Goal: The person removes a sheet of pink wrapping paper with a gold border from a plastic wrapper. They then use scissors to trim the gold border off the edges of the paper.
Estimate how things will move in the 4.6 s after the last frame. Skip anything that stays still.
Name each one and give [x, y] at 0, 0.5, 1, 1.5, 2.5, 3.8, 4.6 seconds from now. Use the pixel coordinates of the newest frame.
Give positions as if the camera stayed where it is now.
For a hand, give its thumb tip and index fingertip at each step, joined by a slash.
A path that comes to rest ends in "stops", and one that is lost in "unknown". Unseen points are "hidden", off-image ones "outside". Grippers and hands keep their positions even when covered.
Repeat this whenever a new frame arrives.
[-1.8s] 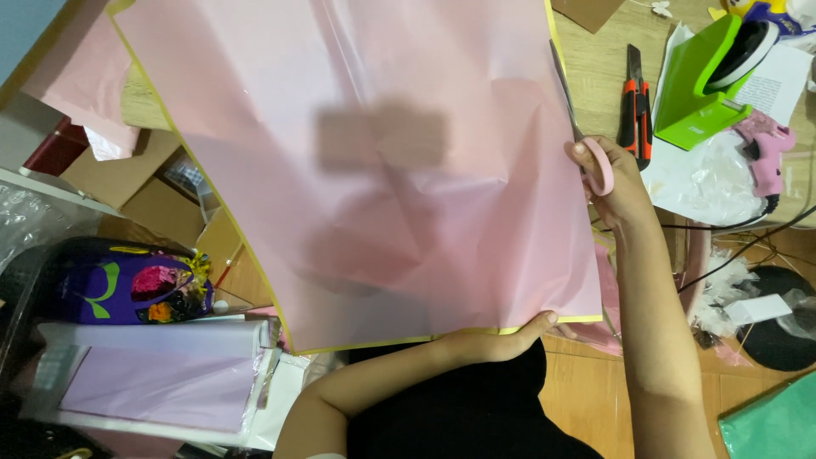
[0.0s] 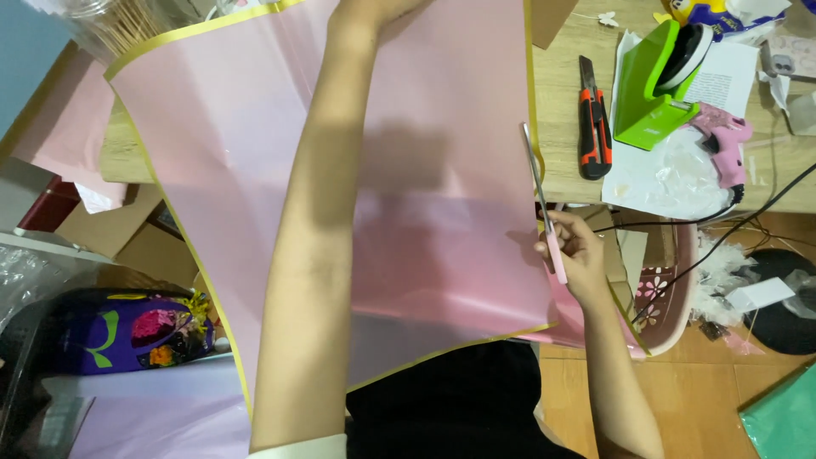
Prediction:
pink wrapping paper with gold border: hidden hidden [367, 178] [364, 216] [362, 199] [362, 194] [365, 204]
pink-handled scissors: [546, 217] [560, 233] [578, 261] [571, 251] [552, 243] [554, 232] [557, 228]
right hand: [535, 246]/[546, 214] [551, 268]/[557, 230] [567, 295]/[575, 253] [554, 288]/[572, 235] [542, 277]/[541, 222] [538, 267]/[551, 232] [541, 265]/[555, 206]

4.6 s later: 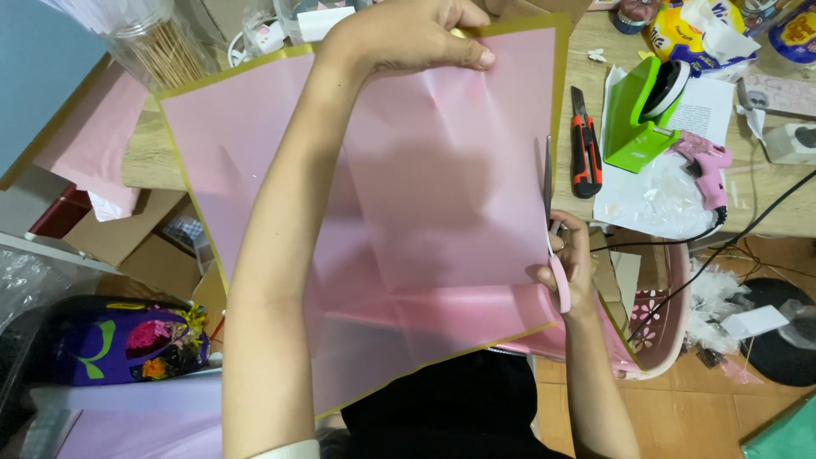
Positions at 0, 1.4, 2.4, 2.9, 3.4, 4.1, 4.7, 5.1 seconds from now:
pink-handled scissors: [552, 236] [556, 223] [559, 221] [565, 212] [559, 212] [569, 202] [568, 198] [564, 193]
left hand: [493, 63]/[481, 77] [504, 94]/[496, 101] [513, 108]/[498, 115] [520, 119]/[479, 104] [511, 119]/[495, 125] [513, 125]/[483, 123] [514, 120]/[488, 116] [509, 118]/[485, 116]
right hand: [537, 270]/[550, 217] [538, 261]/[568, 199] [542, 259]/[572, 196] [541, 253]/[570, 200] [542, 259]/[569, 196] [547, 250]/[568, 180] [546, 247]/[551, 188] [540, 242]/[535, 198]

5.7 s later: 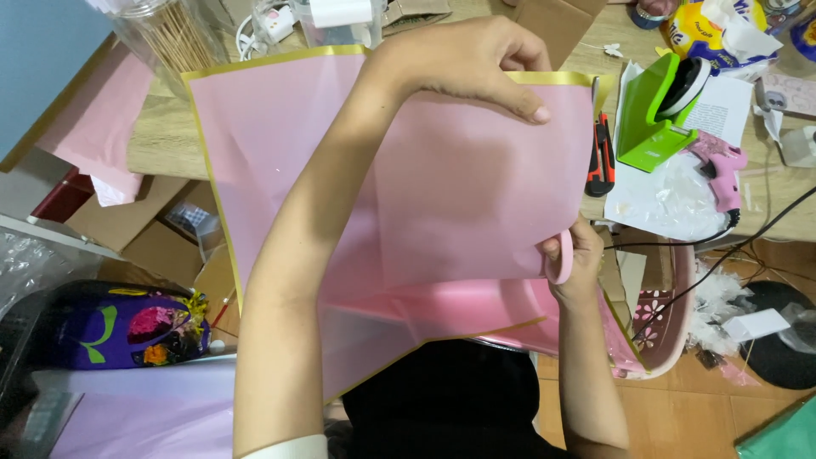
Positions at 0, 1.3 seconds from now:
left hand: [543, 120]/[535, 106] [584, 118]/[548, 90]
right hand: [551, 242]/[543, 222] [545, 251]/[548, 202]

